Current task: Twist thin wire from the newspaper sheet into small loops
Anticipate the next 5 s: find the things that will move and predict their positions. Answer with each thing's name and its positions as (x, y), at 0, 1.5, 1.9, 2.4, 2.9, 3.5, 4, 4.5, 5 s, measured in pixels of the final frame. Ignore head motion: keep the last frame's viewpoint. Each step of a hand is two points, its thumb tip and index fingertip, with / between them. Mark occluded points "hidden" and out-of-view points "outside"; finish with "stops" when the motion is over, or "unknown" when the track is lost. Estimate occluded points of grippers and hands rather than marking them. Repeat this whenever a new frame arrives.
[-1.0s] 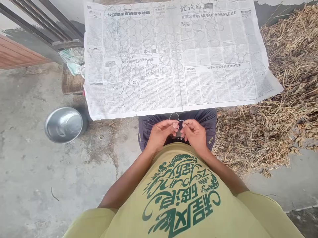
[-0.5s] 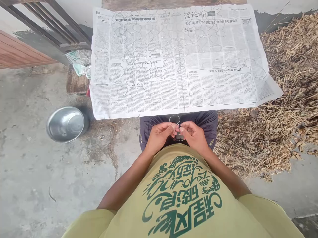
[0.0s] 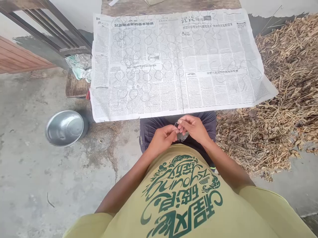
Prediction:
thin wire loop: (177, 126) (177, 123) (176, 121) (179, 124) (176, 122) (176, 119) (166, 96) (167, 94) hidden
left hand: (179, 131)/(177, 138) (180, 128)/(179, 128) (180, 126)/(178, 127) (183, 130)/(181, 130) (179, 128)/(178, 127) (175, 128)/(177, 127) (168, 134)/(173, 133) (169, 134)/(172, 134) (178, 136)/(180, 136)
right hand: (176, 120)/(179, 126) (182, 129)/(184, 137) (183, 128)/(184, 136) (183, 129)/(186, 138) (183, 131)/(185, 139) (181, 128)/(187, 137) (168, 99)/(172, 106) (168, 96)/(176, 103) (225, 88)/(223, 89)

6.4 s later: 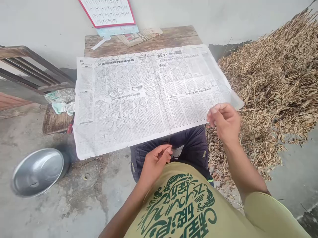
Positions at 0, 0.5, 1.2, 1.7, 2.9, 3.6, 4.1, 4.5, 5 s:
thin wire piece: (211, 117) (177, 134) (175, 138) (174, 138) (174, 149) (159, 150) (155, 148) (154, 146) (158, 145)
left hand: (171, 148)/(173, 148) (175, 134)/(176, 131) (168, 137)/(169, 133) (171, 147)/(170, 131) (172, 151)/(175, 152) (171, 152)/(175, 154) (166, 156)/(169, 161) (162, 155)/(166, 156) (164, 157)/(168, 159)
right hand: (212, 108)/(212, 113) (182, 133)/(183, 136) (177, 143)/(178, 147) (177, 140)/(178, 149) (181, 148)/(180, 153) (179, 146)/(177, 157) (170, 150)/(166, 154) (171, 152)/(163, 154) (170, 154)/(160, 155)

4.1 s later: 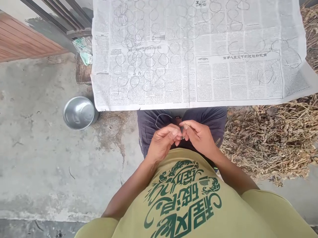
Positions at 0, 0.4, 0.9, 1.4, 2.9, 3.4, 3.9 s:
left hand: (178, 131)/(180, 137) (174, 129)/(178, 130) (176, 132)/(179, 134) (175, 127)/(176, 126) (174, 126)/(175, 129) (176, 127)/(176, 128) (176, 133)/(175, 134)
right hand: (184, 126)/(179, 129) (184, 128)/(175, 128) (182, 130)/(172, 128) (178, 127)/(176, 125) (179, 128)/(178, 128) (179, 126)/(181, 130) (181, 127)/(183, 133)

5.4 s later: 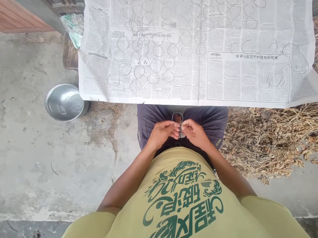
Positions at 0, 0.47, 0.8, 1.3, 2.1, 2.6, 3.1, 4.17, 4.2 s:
thin wire piece: (177, 118) (180, 121) (179, 135) (179, 133) (180, 134) (182, 134) (182, 138) stops
left hand: (181, 124)/(179, 127) (179, 124)/(180, 126) (183, 129)/(184, 135) (181, 128)/(181, 132) (186, 129)/(182, 136) (186, 130)/(182, 136) (182, 134)/(179, 139) (178, 133)/(177, 139) (177, 133)/(176, 139)
right hand: (181, 128)/(182, 129) (186, 123)/(183, 122) (183, 127)/(181, 124) (187, 124)/(181, 124) (190, 126)/(186, 130) (192, 129)/(188, 129) (193, 138)/(189, 137) (199, 134)/(192, 136) (200, 134)/(192, 136)

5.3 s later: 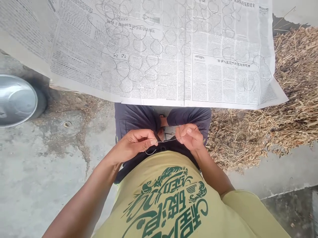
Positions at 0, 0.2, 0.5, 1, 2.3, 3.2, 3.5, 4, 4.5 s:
thin wire piece: (160, 143) (159, 143) (163, 136) (167, 138) (172, 129) (173, 128) (171, 128) (168, 131) (165, 131)
left hand: (157, 141)/(154, 147) (158, 138)/(155, 144) (161, 133)/(159, 141) (169, 135)/(163, 141) (166, 132)/(171, 129) (168, 131)/(169, 125) (168, 131)/(167, 130) (167, 134)/(165, 137) (167, 134)/(164, 138)
right hand: (187, 129)/(182, 136) (188, 124)/(185, 136) (189, 126)/(182, 125) (183, 128)/(177, 134) (185, 124)/(182, 132) (183, 123)/(180, 130) (174, 124)/(171, 132) (173, 126)/(171, 119) (169, 132)/(164, 121)

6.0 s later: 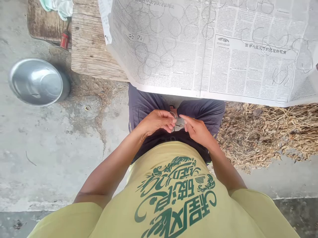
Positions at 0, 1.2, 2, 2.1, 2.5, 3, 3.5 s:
thin wire piece: (173, 118) (175, 114) (174, 113) (175, 113) (176, 113) stops
left hand: (180, 121)/(175, 123) (182, 123)/(180, 124) (180, 120)/(179, 121) stops

